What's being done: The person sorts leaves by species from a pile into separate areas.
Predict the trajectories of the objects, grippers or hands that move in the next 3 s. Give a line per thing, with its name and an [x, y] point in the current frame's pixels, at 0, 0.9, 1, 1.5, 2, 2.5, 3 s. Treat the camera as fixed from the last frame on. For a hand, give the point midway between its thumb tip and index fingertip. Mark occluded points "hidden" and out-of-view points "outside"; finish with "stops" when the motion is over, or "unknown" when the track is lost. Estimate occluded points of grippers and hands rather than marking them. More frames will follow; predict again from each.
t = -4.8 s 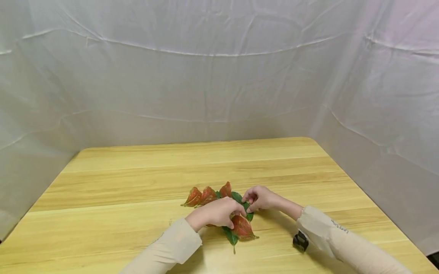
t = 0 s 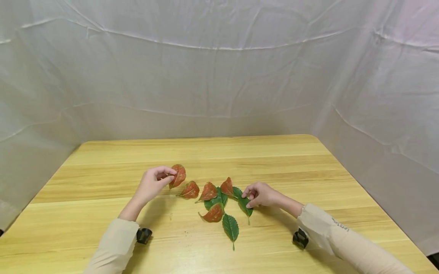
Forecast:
red leaf: [178, 176] [159, 173] [156, 174] [149, 176] [146, 171] stops
left hand: [176, 176] [158, 172] [156, 173] [149, 175] [146, 170] stops

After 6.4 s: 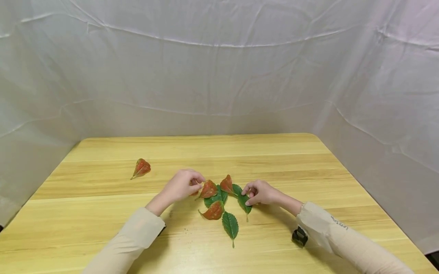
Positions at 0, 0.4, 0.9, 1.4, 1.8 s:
left hand: [205, 184] [210, 189] stops

